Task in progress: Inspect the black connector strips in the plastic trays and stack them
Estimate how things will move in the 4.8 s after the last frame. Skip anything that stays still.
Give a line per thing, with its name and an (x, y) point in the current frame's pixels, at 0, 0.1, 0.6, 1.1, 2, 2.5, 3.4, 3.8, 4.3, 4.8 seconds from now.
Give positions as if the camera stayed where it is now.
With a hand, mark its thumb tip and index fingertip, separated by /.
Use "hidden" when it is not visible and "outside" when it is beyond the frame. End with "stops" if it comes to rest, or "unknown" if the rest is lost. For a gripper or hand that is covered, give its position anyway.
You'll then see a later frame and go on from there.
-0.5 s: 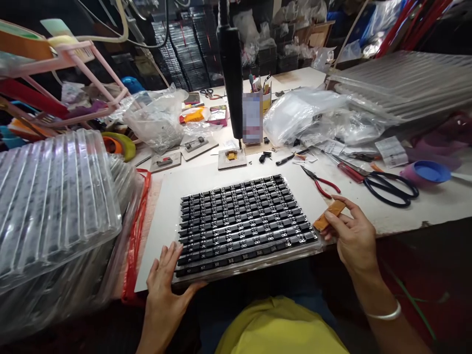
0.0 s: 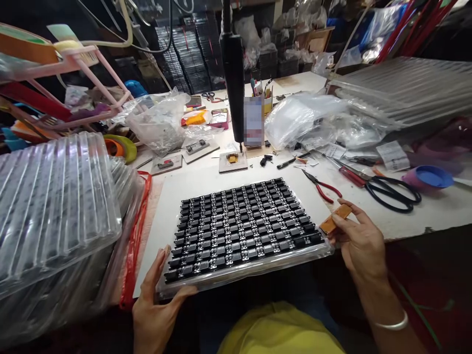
clear tray of black connector strips: (240, 232) (240, 232) (240, 230) (240, 230) (239, 233) (243, 228) (236, 223) (238, 222) (239, 223) (242, 223)
orange-handled knife: (336, 218) (335, 218) (335, 220) (335, 221) (330, 224) (322, 190) (303, 185) stops
left hand: (192, 278)/(161, 251) (192, 278)/(161, 251) (194, 282)/(161, 253) (195, 282)/(159, 252) (198, 284)/(168, 253) (197, 291)/(182, 243) (163, 219)/(176, 204) (169, 217)/(176, 205) (185, 207)/(185, 206) (174, 208)/(175, 202)
right hand: (334, 215)/(338, 201) (333, 214)/(338, 201) (329, 218)/(339, 201) (325, 220)/(339, 203) (319, 223)/(335, 203) (312, 191)/(330, 178) (298, 182)/(309, 177) stops

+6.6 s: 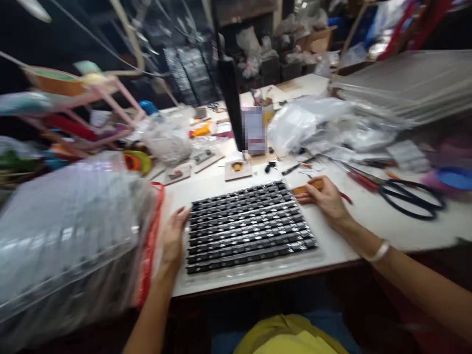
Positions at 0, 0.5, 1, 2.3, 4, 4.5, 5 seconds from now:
clear tray of black connector strips: (246, 230) (243, 249) (243, 249) (248, 233) (459, 329) (435, 316) (433, 314)
orange-handled knife: (307, 188) (329, 176) stops
clear ribbed plastic tray lid: (63, 228) (21, 254) (219, 229) (249, 226) (471, 332) (442, 315) (440, 313)
left hand: (182, 213)/(185, 207) (84, 259)/(107, 232) (140, 277)/(138, 260) (183, 226)/(184, 216) (418, 321)/(385, 304) (388, 308)/(380, 304) (392, 318)/(384, 319)
right hand: (303, 185)/(312, 181) (328, 179)/(344, 164) (320, 207)/(297, 190) (295, 195)/(293, 187) outside outside outside

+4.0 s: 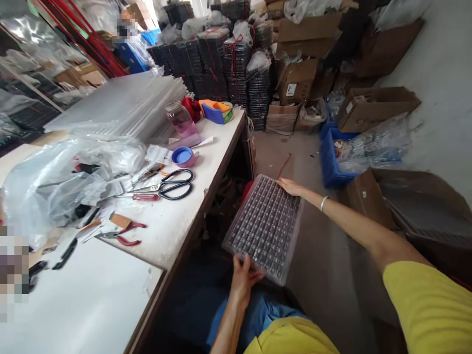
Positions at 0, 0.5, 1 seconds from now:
clear tray of black connector strips: (265, 226) (271, 218) (271, 216)
clear ribbed plastic tray lid: (265, 224) (271, 216) (271, 215)
left hand: (250, 251)/(247, 253) (260, 240)/(260, 240) (266, 243)/(267, 246)

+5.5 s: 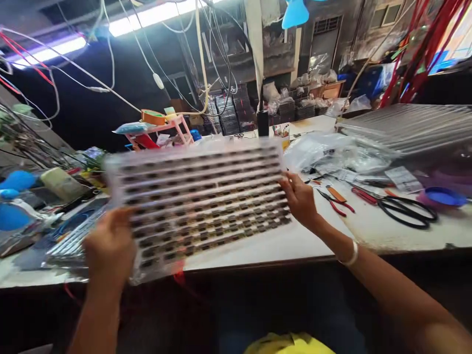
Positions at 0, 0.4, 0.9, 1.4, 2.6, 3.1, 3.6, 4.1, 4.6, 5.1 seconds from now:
clear tray of black connector strips: (205, 206) (266, 234) (268, 231) (260, 228) (262, 224) (265, 226) (264, 224) stops
clear ribbed plastic tray lid: (205, 205) (266, 230) (265, 226) (259, 224) (285, 202) (312, 197) (348, 190) (366, 190) (389, 191) (392, 190)
right hand: (281, 181)/(277, 177) (309, 219)/(311, 220) (306, 215)/(307, 207) (280, 231)/(281, 235) (333, 207)/(326, 195) unknown

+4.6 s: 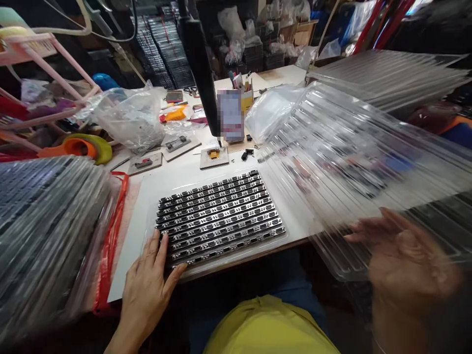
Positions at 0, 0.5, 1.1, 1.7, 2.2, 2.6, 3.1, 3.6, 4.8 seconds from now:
clear ribbed plastic tray lid: (365, 172) (368, 169) (360, 170) (334, 176) (284, 194) (257, 204) (233, 212) (213, 221) (214, 222)
left hand: (181, 262)/(166, 233) (180, 260)/(166, 232) (144, 256)/(143, 236) (144, 259)/(140, 239) (144, 269)/(142, 242) (124, 268)/(133, 243) (133, 262)/(142, 240) (160, 251)/(155, 227) (156, 252)/(150, 228)
right hand: (402, 233)/(386, 211) (407, 234)/(394, 212) (402, 239)/(388, 215) (372, 241)/(361, 216) unknown

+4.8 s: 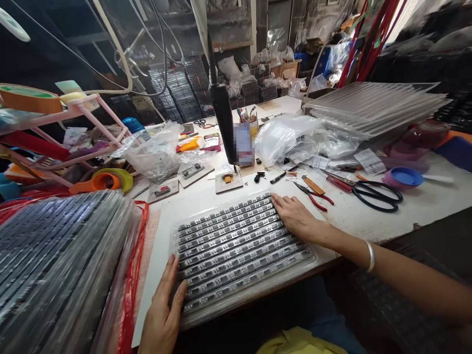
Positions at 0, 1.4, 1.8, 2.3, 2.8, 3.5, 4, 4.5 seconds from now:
clear tray of black connector strips: (237, 251) (246, 245) (247, 249) stops
clear ribbed plastic tray: hidden (243, 236) (243, 238) (243, 248) (181, 255) (9, 275) stops
left hand: (183, 285)/(176, 258) (179, 250)/(171, 246) (184, 265)/(178, 255) (177, 281)/(177, 264) unknown
right hand: (284, 211)/(268, 203) (277, 199)/(289, 213) (293, 231)/(289, 212) (304, 244)/(292, 228) (306, 220)/(298, 207) (300, 224)/(294, 216) (286, 214)/(283, 204) (286, 216)/(282, 205)

